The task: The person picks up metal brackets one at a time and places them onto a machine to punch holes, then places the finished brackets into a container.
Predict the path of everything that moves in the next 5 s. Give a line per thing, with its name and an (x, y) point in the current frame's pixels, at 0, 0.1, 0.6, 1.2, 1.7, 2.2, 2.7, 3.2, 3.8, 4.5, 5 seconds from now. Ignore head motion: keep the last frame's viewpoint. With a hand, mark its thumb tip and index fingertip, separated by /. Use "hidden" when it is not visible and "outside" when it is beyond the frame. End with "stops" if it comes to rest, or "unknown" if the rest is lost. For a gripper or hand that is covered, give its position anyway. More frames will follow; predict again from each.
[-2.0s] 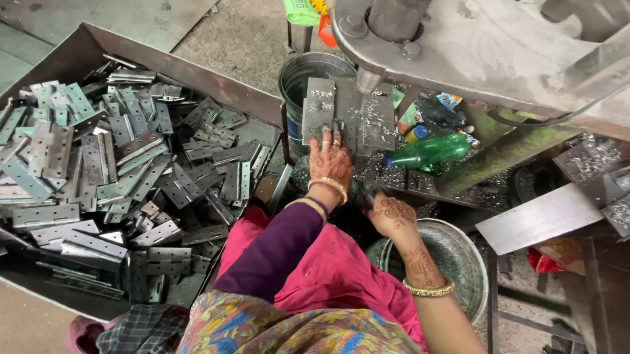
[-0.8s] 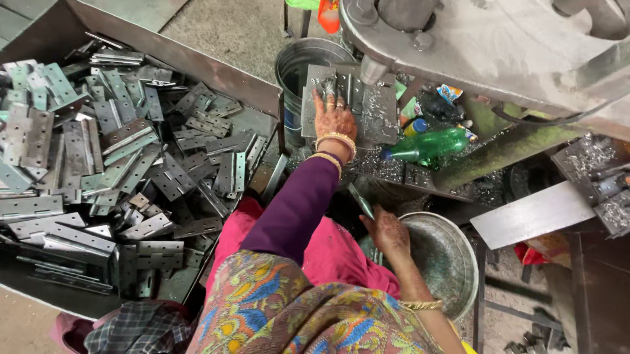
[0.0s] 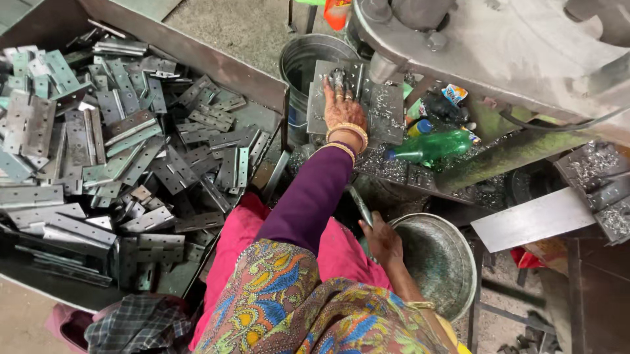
bent metal lever handle: (359, 204) (359, 205) (354, 196) (356, 200) (361, 195) (355, 204) (355, 209) (358, 203) (362, 200) (361, 188) (366, 194)
steel hinge with holes: (356, 83) (355, 88) (360, 88) (360, 88) (360, 88) (361, 76) (363, 70) hidden hidden hidden hidden
steel hinge with holes: hidden hidden (229, 160) (353, 131) (351, 127) (354, 113) (359, 106) (358, 94) (352, 124) (353, 121) (355, 114)
left hand: (361, 113)/(356, 97) (354, 117)/(353, 104) (239, 171)/(233, 164) (364, 152)/(364, 137) (347, 145)/(344, 131) (355, 130)/(350, 118) (353, 125)/(358, 101) (352, 118)/(348, 117) (344, 152)/(343, 139) (351, 149)/(346, 143) (353, 137)/(349, 127)
right hand: (363, 221)/(373, 222) (363, 227)/(372, 226) (362, 224)/(374, 225) (358, 219)/(369, 215) (366, 213)/(379, 213) (360, 221)/(372, 217) (356, 228)/(365, 225) (359, 223)/(373, 221) (356, 209)/(371, 209) (365, 202)/(378, 199) (369, 211)/(382, 212)

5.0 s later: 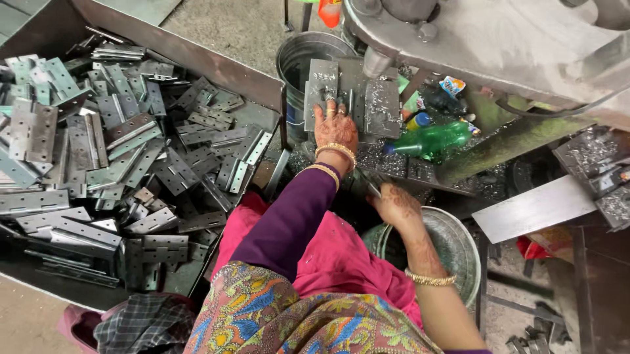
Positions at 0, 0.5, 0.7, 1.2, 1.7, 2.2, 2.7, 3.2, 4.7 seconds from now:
bent metal lever handle: (368, 184) (364, 196) (369, 194) (366, 188) (356, 193) (358, 191) (366, 183) (364, 193) (363, 180)
steel hinge with holes: (349, 104) (354, 92) (355, 94) (351, 81) (356, 79) (356, 79) (356, 79) (352, 67) hidden
steel hinge with holes: (257, 147) (257, 147) (257, 147) (257, 147) (258, 147) (274, 119) (353, 125) (350, 104) (350, 135)
left hand: (349, 128)/(346, 118) (355, 115)/(349, 107) (350, 117)/(345, 114) (353, 110)/(348, 100) (266, 157)/(256, 146) (266, 136)/(261, 118) (351, 151)/(346, 143) (353, 128)/(348, 123) (341, 152)/(345, 141)
right hand: (372, 201)/(385, 200) (365, 208)/(378, 206) (372, 209)/(383, 207) (372, 209)/(387, 206) (363, 220)/(375, 217) (364, 217)/(375, 212) (370, 201)/(384, 196) (366, 214)/(379, 209) (365, 197)/(377, 192)

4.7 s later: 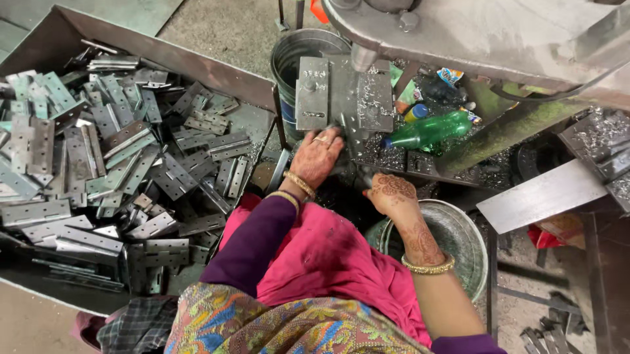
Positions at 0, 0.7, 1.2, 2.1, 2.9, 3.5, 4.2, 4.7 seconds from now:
bent metal lever handle: (362, 177) (364, 177) (364, 185) (362, 193) (357, 184) (356, 185) (358, 183) (363, 176)
steel hinge with holes: (345, 133) (343, 106) (346, 97) (346, 80) (347, 77) (347, 77) (347, 77) (344, 67)
steel hinge with holes: (231, 177) (231, 177) (231, 177) (231, 177) (230, 173) (229, 170) (315, 107) (342, 103)
left hand: (338, 150)/(342, 139) (350, 128)/(342, 125) (346, 127)/(341, 127) (350, 114)/(345, 106) (256, 162)/(256, 163) (246, 176)/(229, 162) (307, 125)/(303, 105) (346, 120)/(340, 110)
right hand: (366, 194)/(378, 189) (371, 193)/(382, 190) (365, 202)/(381, 197) (365, 212)/(378, 204) (370, 210)/(380, 208) (366, 214)/(378, 208) (365, 206)/(377, 201) (370, 193)/(383, 189)

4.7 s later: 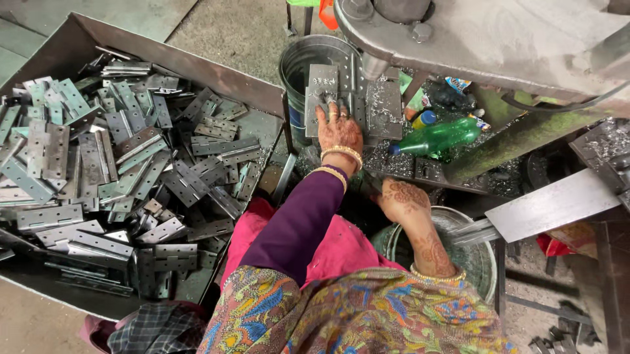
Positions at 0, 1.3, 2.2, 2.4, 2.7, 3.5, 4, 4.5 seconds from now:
bent metal lever handle: (370, 181) (371, 185) (370, 190) (368, 181) (368, 202) (368, 201) (361, 190) (348, 172)
steel hinge with holes: (351, 110) (357, 81) (358, 117) (354, 119) (354, 102) (353, 85) (344, 79) (344, 79)
left hand: (354, 126)/(348, 116) (353, 105)/(350, 97) (354, 136)/(350, 135) (350, 145)/(345, 139) (353, 133)/(349, 131) (351, 118)/(345, 117) (345, 119)/(344, 106) (455, 293)/(466, 279)
right hand: (376, 199)/(390, 195) (378, 214)/(379, 217) (372, 205)/(386, 200) (376, 200)/(387, 197) (372, 214)/(385, 213) (376, 214)/(392, 211) (376, 215)/(388, 209) (361, 199)/(376, 191)

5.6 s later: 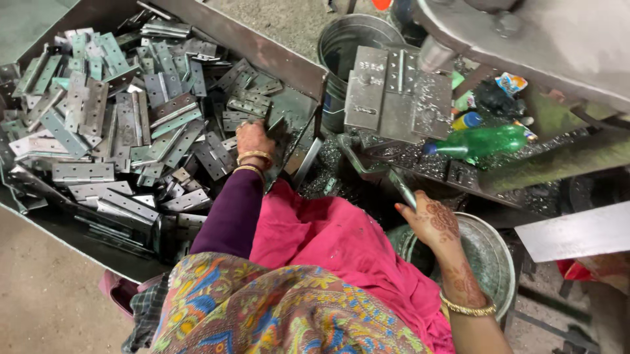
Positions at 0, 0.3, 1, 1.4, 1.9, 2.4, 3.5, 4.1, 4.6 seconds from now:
bent metal lever handle: (388, 175) (388, 177) (398, 183) (401, 187) (389, 188) (392, 192) (399, 182) stops
steel hinge with holes: (401, 72) (401, 72) (413, 61) (413, 46) hidden hidden hidden hidden hidden
steel hinge with holes: (273, 128) (293, 117) (401, 99) (403, 88) (404, 68) (405, 62) (400, 94) (402, 80) (398, 73)
left hand: (268, 141)/(260, 130) (288, 128)/(279, 114) (393, 114)/(386, 105) (393, 108)/(388, 104) (394, 98)/(389, 91) (391, 98)/(387, 95) (394, 120)/(389, 113) (394, 111)/(389, 105) (390, 108)/(386, 99)
right hand: (398, 207)/(417, 202) (395, 202)/(413, 198) (399, 206)/(413, 199) (403, 202)/(415, 202) (393, 213)/(407, 208) (393, 215)/(406, 210) (401, 204)/(418, 195) (397, 210)/(409, 208) (401, 207)/(416, 200)

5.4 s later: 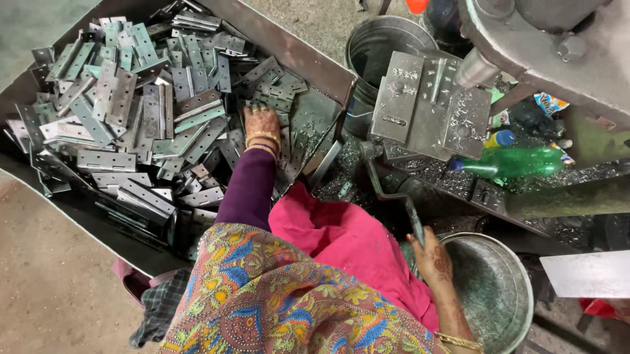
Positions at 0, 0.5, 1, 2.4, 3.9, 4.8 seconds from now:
bent metal lever handle: (406, 202) (407, 197) (418, 195) (414, 199) (422, 196) (413, 202)
steel hinge with holes: (258, 110) (338, 92) (436, 129) (448, 88) (442, 127) (443, 97)
left hand: (272, 123)/(269, 113) (318, 101)/(319, 88) (415, 151)/(410, 144) (428, 109)/(424, 98) (419, 148)/(412, 144) (422, 119)/(413, 120)
right hand: (413, 234)/(425, 230) (411, 228)/(423, 225) (417, 217)/(434, 213) (413, 217)/(427, 217) (418, 209)/(436, 201) (414, 224)/(428, 224)

